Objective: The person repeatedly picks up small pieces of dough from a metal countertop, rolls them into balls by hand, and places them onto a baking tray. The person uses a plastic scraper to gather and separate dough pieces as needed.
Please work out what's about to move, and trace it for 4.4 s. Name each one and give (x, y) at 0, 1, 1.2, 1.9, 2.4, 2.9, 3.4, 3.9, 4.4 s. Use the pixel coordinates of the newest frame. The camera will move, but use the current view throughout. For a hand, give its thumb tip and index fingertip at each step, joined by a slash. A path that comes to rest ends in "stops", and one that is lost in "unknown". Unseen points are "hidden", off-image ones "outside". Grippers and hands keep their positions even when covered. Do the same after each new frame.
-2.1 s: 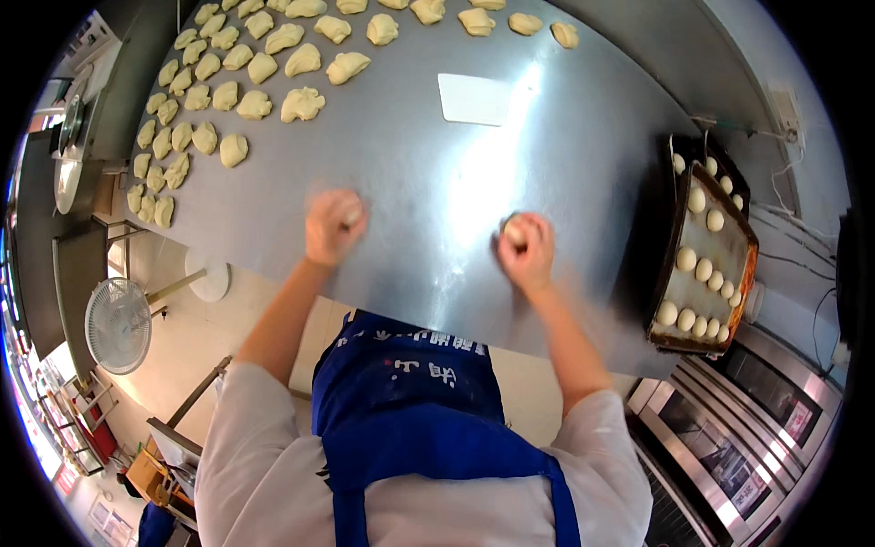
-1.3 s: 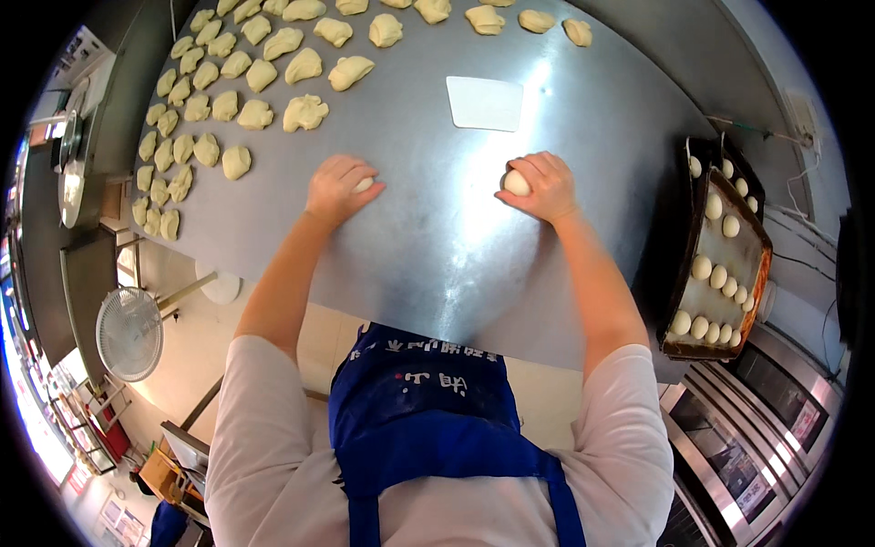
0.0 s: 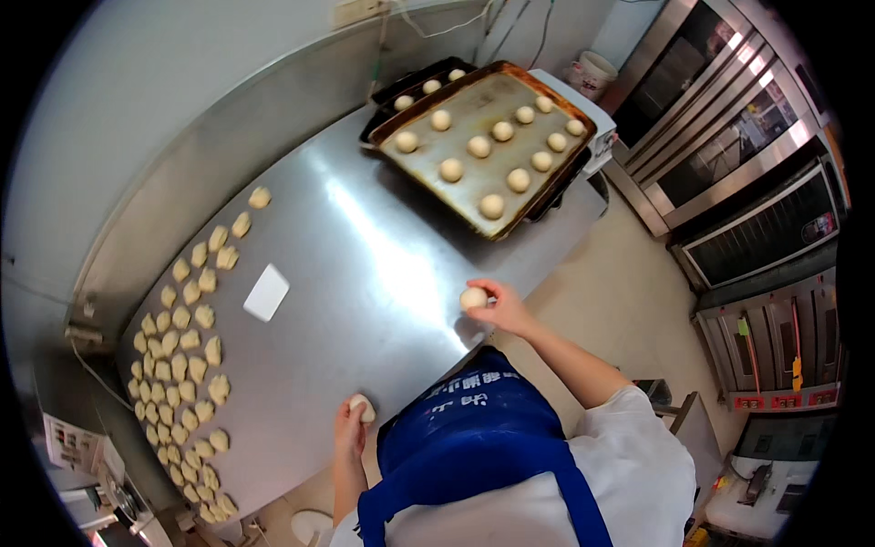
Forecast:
round dough ball: (362, 408) (473, 97) (482, 97) stops
round dough ball: (473, 299) (502, 81) stops
small dough piece: (227, 257) (227, 257) (227, 257) (227, 257) (227, 257) (222, 263) (232, 254) (334, 307) (349, 302)
small dough piece: (208, 279) (208, 279) (208, 279) (208, 279) (208, 279) (208, 279) (208, 279) (214, 283) (196, 304)
left hand: (359, 403)/(356, 394) (476, 110)/(461, 96) (485, 109)/(474, 95) (421, 284)/(397, 266) (319, 334)/(293, 327) (291, 350)/(286, 347) (234, 292)/(214, 278) (223, 298)/(223, 287) (195, 302)/(184, 301)
right hand: (467, 312)/(466, 288) (505, 94)/(507, 73) (547, 110)/(548, 90) (521, 236)/(519, 226) (420, 310)/(412, 304) (231, 269)/(222, 261) (241, 259)/(235, 250) (358, 324)/(340, 313) (371, 321)/(347, 309)

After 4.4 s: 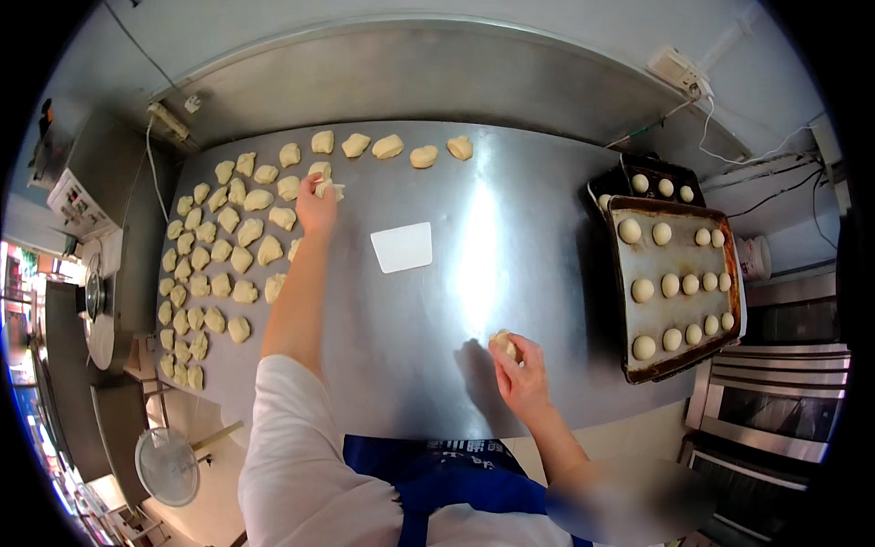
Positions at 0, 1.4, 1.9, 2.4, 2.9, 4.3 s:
small dough piece: (503, 345) (483, 352) hidden hidden hidden (457, 317)
small dough piece: (330, 190) (368, 366) hidden hidden hidden (372, 340)
left hand: (330, 186)/(319, 175) (367, 355)/(364, 356) (394, 351)/(385, 350) (404, 346)/(396, 347) (409, 352)/(397, 346) (309, 466)/(304, 467)
right hand: (497, 364)/(491, 344) (474, 352)/(481, 357) (450, 345)/(461, 345) (436, 336)/(450, 333) (430, 324)/(440, 318) (489, 443)/(494, 429)

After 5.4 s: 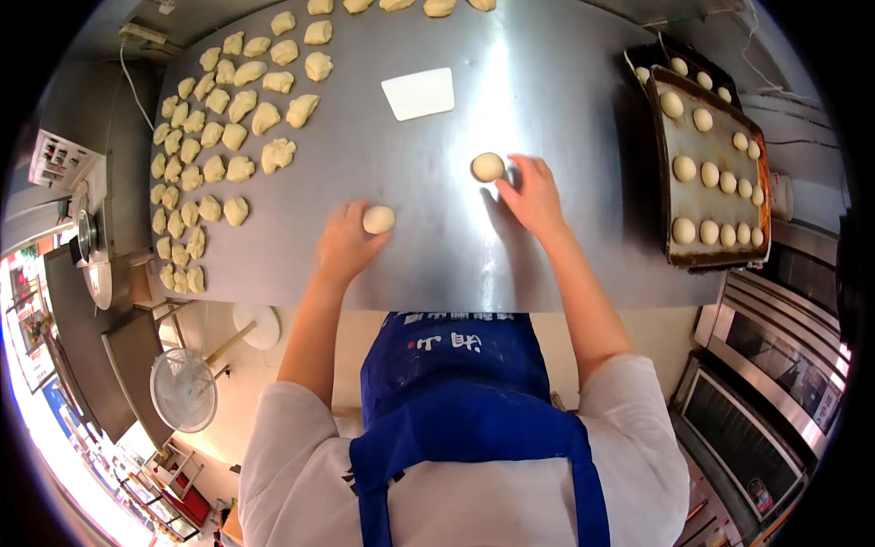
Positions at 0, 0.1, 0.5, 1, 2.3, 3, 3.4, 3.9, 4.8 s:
small dough piece: (487, 167) (489, 164) (507, 266) (520, 206) (489, 150) (487, 145) (486, 143) (597, 254) (723, 134)
small dough piece: (379, 219) (388, 215) (382, 221) (374, 230) (382, 183) (385, 185) (387, 185) (419, 254) (529, 244)
left hand: (384, 229)/(370, 217) (394, 222)/(381, 203) (427, 265)/(412, 247) (403, 229)/(389, 225) (401, 178)/(385, 181) (424, 193)/(415, 195) (395, 195)/(386, 171) (434, 254)/(432, 248) (552, 238)/(542, 230)
right hand: (504, 184)/(511, 178) (482, 171)/(482, 153) (488, 257)/(500, 248) (497, 220)/(511, 213) (482, 162)/(487, 149) (456, 186)/(465, 175) (488, 163)/(478, 127) (585, 258)/(593, 229) (720, 132)/(730, 126)

